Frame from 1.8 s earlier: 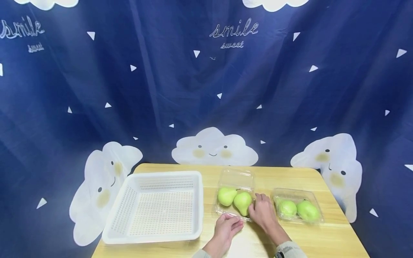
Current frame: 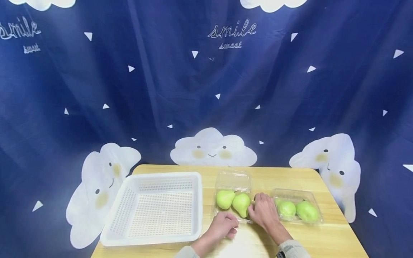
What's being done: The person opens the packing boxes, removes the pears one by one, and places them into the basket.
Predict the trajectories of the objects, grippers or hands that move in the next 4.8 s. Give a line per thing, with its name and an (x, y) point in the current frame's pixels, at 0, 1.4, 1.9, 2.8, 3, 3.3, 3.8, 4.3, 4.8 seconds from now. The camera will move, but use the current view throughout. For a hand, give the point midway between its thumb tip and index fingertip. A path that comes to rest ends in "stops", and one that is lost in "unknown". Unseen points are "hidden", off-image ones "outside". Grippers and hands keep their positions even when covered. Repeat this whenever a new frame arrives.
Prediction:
green pear: (225, 199) (231, 196) (231, 196) (231, 198) (230, 199) (228, 200) (227, 198) (227, 194) (227, 190)
left hand: (238, 225) (229, 197) (229, 197) (229, 199) (229, 200) (228, 199) (228, 194) (227, 189) (225, 184)

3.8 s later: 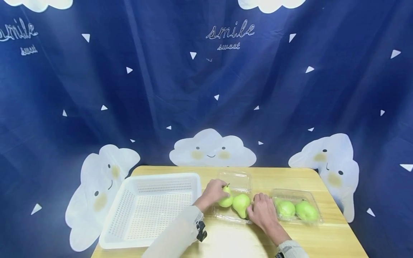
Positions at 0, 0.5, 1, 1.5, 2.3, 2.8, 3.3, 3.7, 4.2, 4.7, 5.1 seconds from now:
green pear: (226, 199) (226, 195) (226, 190) (221, 184) (205, 179) (196, 179) (186, 180) (182, 183) (178, 187) (172, 193) (170, 194)
left hand: (228, 195) (226, 190) (224, 185) (218, 178) (201, 174) (191, 173) (182, 175) (177, 177) (173, 183) (167, 187) (167, 189)

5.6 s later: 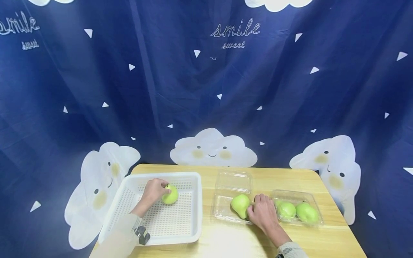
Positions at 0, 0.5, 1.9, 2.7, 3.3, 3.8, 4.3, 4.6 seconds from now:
left hand: (167, 190) (167, 189) (178, 176) (205, 176) (224, 184) (235, 196) (239, 205) (241, 204)

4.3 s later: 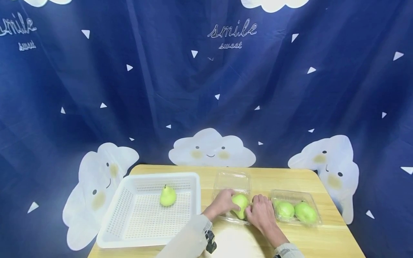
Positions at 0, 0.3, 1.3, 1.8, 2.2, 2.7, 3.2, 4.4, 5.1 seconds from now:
green pear: (240, 205) (240, 205) (241, 205) (238, 201) (236, 197) (232, 194) (228, 194) (213, 190) (200, 185)
left hand: (238, 205) (239, 204) (240, 204) (238, 201) (237, 197) (233, 194) (230, 193) (215, 187) (200, 182)

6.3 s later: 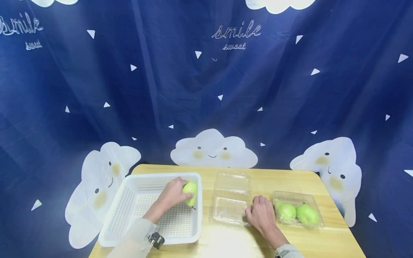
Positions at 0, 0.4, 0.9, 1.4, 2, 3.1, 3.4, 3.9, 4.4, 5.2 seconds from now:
left hand: (189, 192) (188, 194) (186, 198) (187, 199) (187, 198) (194, 188) (202, 185) (219, 185) (233, 193) (254, 200)
right hand: (252, 208) (252, 207) (251, 207) (252, 207) (250, 205) (252, 201) (253, 201) (258, 200) (272, 199) (297, 200)

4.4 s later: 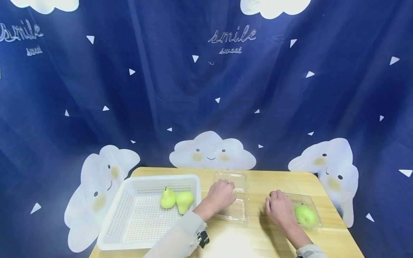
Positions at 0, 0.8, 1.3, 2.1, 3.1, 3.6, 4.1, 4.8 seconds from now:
closed clear plastic box with two pears: (297, 211) (297, 211) (297, 211) (297, 211) (297, 211) (294, 209) (294, 210) (287, 209)
left hand: (231, 194) (252, 201) (260, 203) (267, 205) (272, 209) (273, 213) (270, 210) (264, 208)
right hand: (270, 200) (294, 201) (309, 205) (324, 210) (320, 210) (316, 210) (318, 215) (312, 212)

